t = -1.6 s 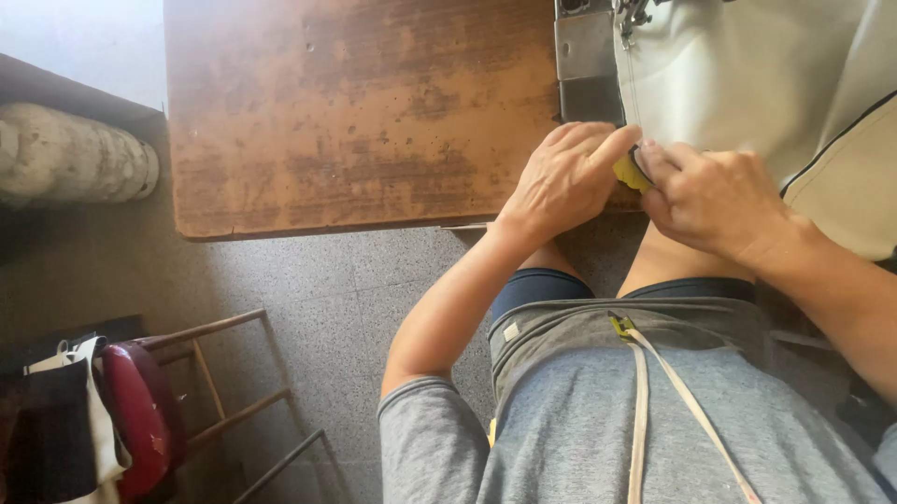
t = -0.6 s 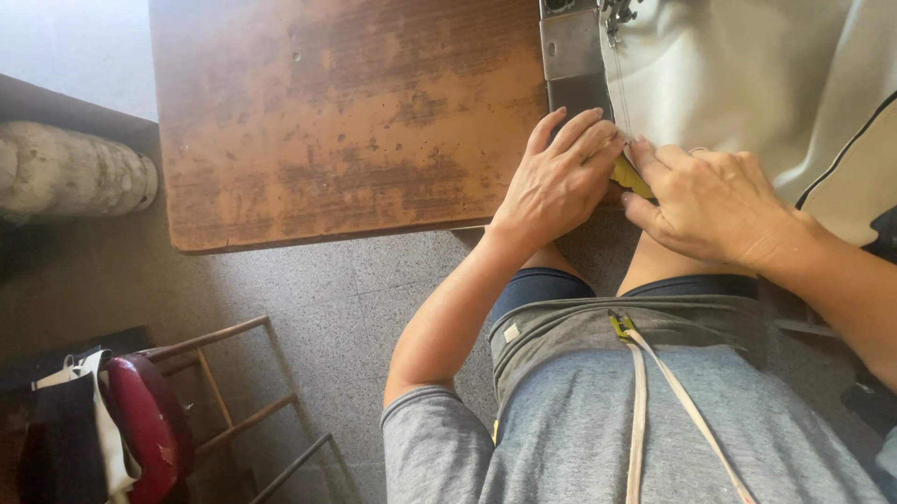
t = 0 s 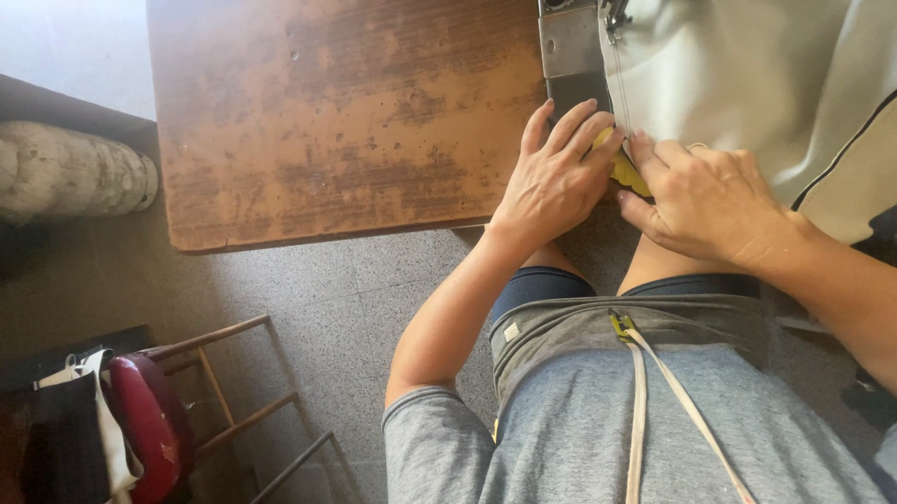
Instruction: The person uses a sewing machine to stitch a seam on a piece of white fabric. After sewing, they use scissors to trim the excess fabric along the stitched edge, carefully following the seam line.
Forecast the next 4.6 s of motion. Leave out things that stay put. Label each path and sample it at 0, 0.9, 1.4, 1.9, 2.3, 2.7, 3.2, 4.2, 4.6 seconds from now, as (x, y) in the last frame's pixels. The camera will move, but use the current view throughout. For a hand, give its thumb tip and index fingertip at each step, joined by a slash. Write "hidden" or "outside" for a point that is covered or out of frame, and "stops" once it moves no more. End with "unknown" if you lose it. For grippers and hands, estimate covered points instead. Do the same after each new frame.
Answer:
white fabric piece: (757, 91) (751, 84) (751, 75) (748, 68) (748, 58) (745, 44) (746, 28) stops
left hand: (604, 158)/(620, 134) (606, 163)/(615, 122) (596, 166)/(607, 142) (598, 167)/(606, 138) (606, 169)/(619, 123) (610, 133)/(617, 128) (609, 120)/(615, 120) (590, 116)/(612, 112) (605, 103)/(622, 98)
right hand: (623, 202)/(638, 133) (612, 184)/(633, 116) (607, 169)/(631, 100) (604, 152)/(630, 85) (620, 139)/(629, 90) (632, 117)/(619, 79) (638, 93)/(620, 63) (667, 60)/(645, 42) (668, 25)/(645, 11)

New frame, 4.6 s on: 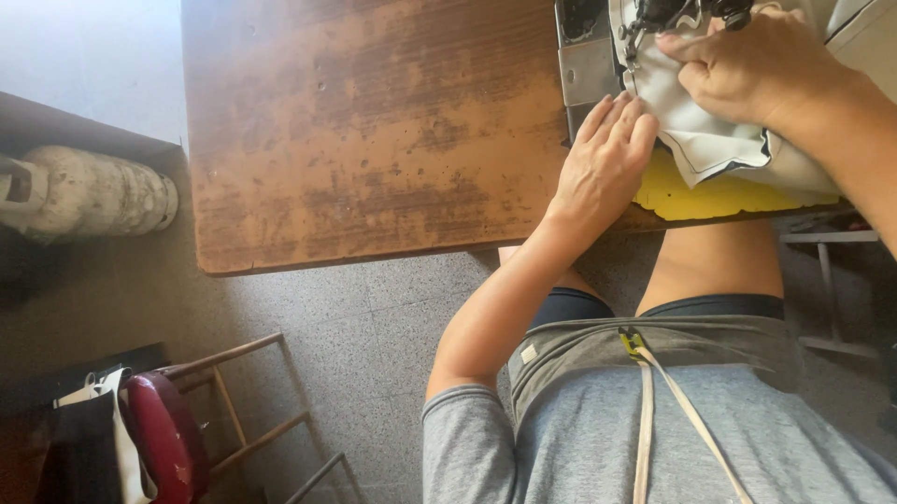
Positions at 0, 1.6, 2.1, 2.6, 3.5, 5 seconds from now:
white fabric piece: (771, 63) (779, 77) (787, 74) (797, 62) outside outside
left hand: (627, 132)/(643, 127) (651, 116)/(648, 109) (636, 128)/(648, 102) (676, 117)/(666, 91) (738, 129)/(731, 77) outside

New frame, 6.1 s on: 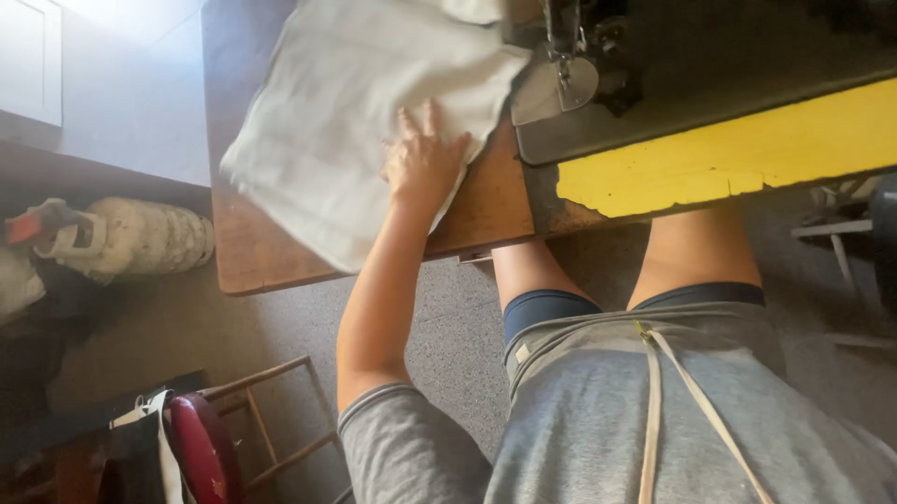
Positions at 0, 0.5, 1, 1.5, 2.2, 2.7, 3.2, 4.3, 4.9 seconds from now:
white fabric piece: (367, 119) (347, 175) (351, 171) (355, 163) (369, 188) (351, 174) (333, 189) (341, 188) (344, 183)
metal scissors: hidden hidden hidden (506, 148) (822, 94) (694, 33) stops
left hand: (468, 134)/(427, 101) (490, 144)/(467, 131) (482, 140)/(478, 133) (484, 129)/(481, 124) (483, 151)/(473, 128) (484, 143)/(464, 106) (456, 248)/(457, 214) (466, 146)/(472, 147) (476, 151)/(480, 151)

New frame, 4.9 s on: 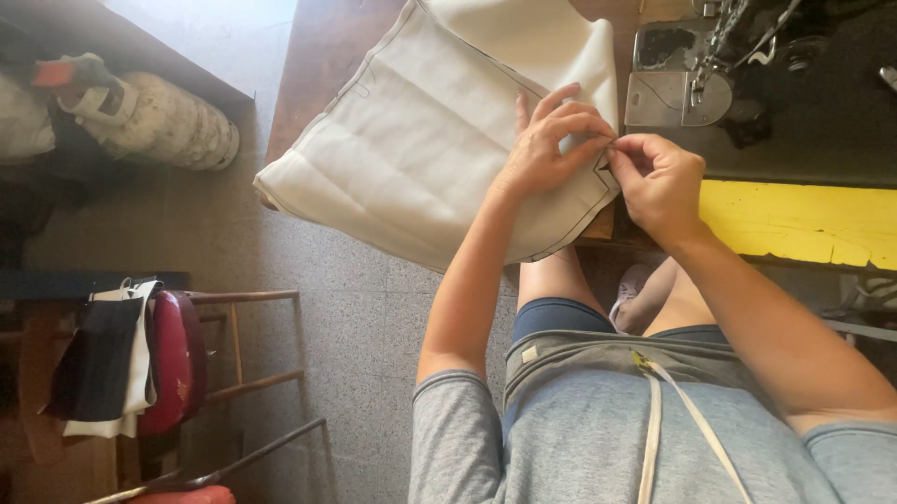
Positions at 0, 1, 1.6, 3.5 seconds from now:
white fabric piece: (448, 126) (455, 126) (456, 117) (472, 199)
left hand: (604, 138)/(606, 140) (602, 154)/(607, 137) (580, 167)/(596, 173) (551, 295)/(558, 303)
right hand: (611, 149)/(613, 146) (622, 188)/(624, 184) (617, 196)/(621, 196) unknown

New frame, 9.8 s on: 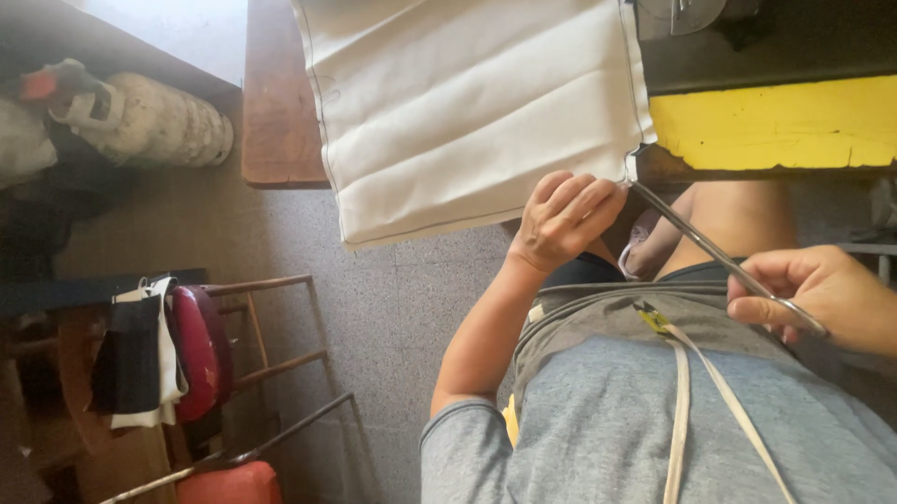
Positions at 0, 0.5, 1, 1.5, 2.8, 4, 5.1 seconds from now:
white fabric piece: (476, 98) (473, 102) (475, 102) (476, 101) (497, 63) (493, 80) (517, 61)
metal scissors: (729, 263) (726, 264) (717, 273) (717, 273) (710, 49) outside (722, 117)
left hand: (616, 191)/(621, 195) (618, 193)/(622, 193) (616, 191)/(622, 196) (613, 193)/(624, 195) (575, 115)/(589, 135) (619, 128)/(613, 106) (644, 154)/(635, 135)
right hand: (726, 309)/(737, 308) (724, 320)/(739, 315) (711, 331)/(730, 325) (711, 327)/(729, 320) (635, 162)/(665, 121) (639, 110)/(682, 71) (754, 166)/(758, 88)

